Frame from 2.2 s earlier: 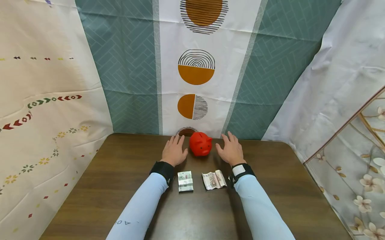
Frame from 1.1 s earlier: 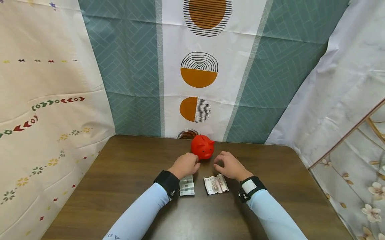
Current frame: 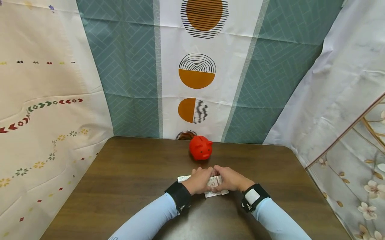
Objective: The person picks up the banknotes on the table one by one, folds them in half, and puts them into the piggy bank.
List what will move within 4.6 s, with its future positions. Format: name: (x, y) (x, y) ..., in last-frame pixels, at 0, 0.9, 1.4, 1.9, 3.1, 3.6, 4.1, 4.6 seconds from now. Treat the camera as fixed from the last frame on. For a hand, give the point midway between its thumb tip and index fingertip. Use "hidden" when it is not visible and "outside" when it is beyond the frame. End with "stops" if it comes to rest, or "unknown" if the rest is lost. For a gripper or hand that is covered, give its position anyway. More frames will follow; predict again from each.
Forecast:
brown 20 yuan banknote: (215, 185) (204, 167) (204, 162) stops
left hand: (211, 183) (191, 163) (185, 160) (183, 161) stops
right hand: (210, 184) (211, 171) (217, 162) (220, 166) (226, 164) (228, 163) (225, 161) (226, 164)

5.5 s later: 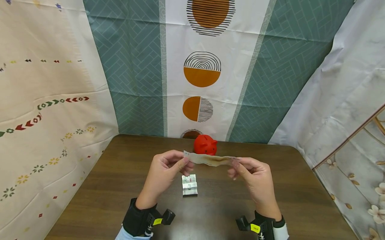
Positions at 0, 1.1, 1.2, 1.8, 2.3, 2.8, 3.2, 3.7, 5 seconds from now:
brown 20 yuan banknote: (210, 160) (212, 162) (212, 162) (211, 162) (207, 167) (204, 179) (203, 183) (206, 179) (211, 170)
left hand: (187, 161) (187, 161) (187, 161) (186, 160) (187, 158) (193, 162) (197, 167) stops
right hand: (231, 164) (232, 162) (233, 162) (230, 164) (227, 166) (219, 172) (209, 184) (211, 177) (218, 167)

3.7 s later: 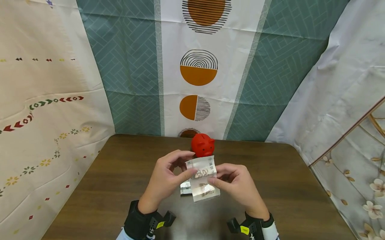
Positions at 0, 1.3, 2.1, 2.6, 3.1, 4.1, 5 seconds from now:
brown 20 yuan banknote: (203, 178) (208, 170) (209, 181) (209, 181) (210, 177) (208, 185) (207, 185)
left hand: (194, 164) (195, 166) (194, 170) (194, 171) (198, 170) (204, 177) (204, 176)
right hand: (208, 177) (215, 166) (219, 170) (220, 171) (218, 171) (209, 177) (209, 178)

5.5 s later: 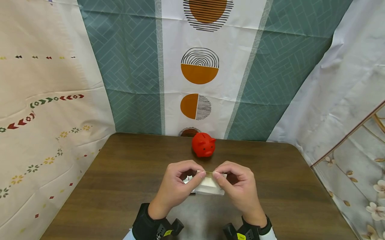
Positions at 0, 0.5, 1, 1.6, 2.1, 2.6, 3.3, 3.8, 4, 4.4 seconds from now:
brown 20 yuan banknote: (209, 183) (209, 183) (208, 183) (209, 180) (207, 167) (209, 172) (209, 183) (209, 187) stops
left hand: (203, 175) (201, 175) (200, 174) (199, 173) (202, 166) (203, 167) (205, 173) stops
right hand: (213, 176) (214, 175) (216, 174) (217, 169) (209, 163) (211, 165) (209, 171) (208, 176) stops

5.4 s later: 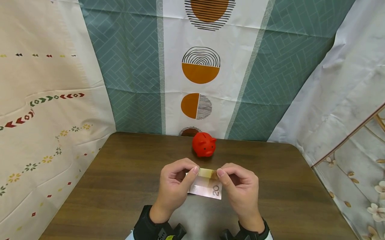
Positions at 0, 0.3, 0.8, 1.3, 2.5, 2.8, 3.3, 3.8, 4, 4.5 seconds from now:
brown 20 yuan banknote: (206, 183) (208, 174) (208, 158) (209, 171) (206, 181) (206, 179) (207, 177) (207, 177) (207, 176) (207, 180)
left hand: (197, 171) (197, 167) (211, 172) (200, 166) (202, 172) (200, 170) (198, 169) (197, 168) (196, 167) (199, 170)
right hand: (216, 174) (222, 166) (212, 165) (211, 169) (210, 173) (212, 172) stops

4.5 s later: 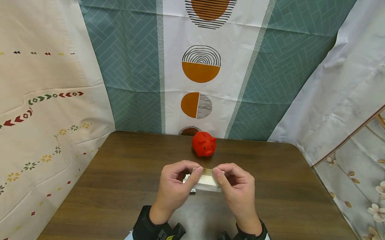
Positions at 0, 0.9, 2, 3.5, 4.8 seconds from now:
brown 20 yuan banknote: (208, 180) (207, 182) (209, 178) (209, 186) (209, 167)

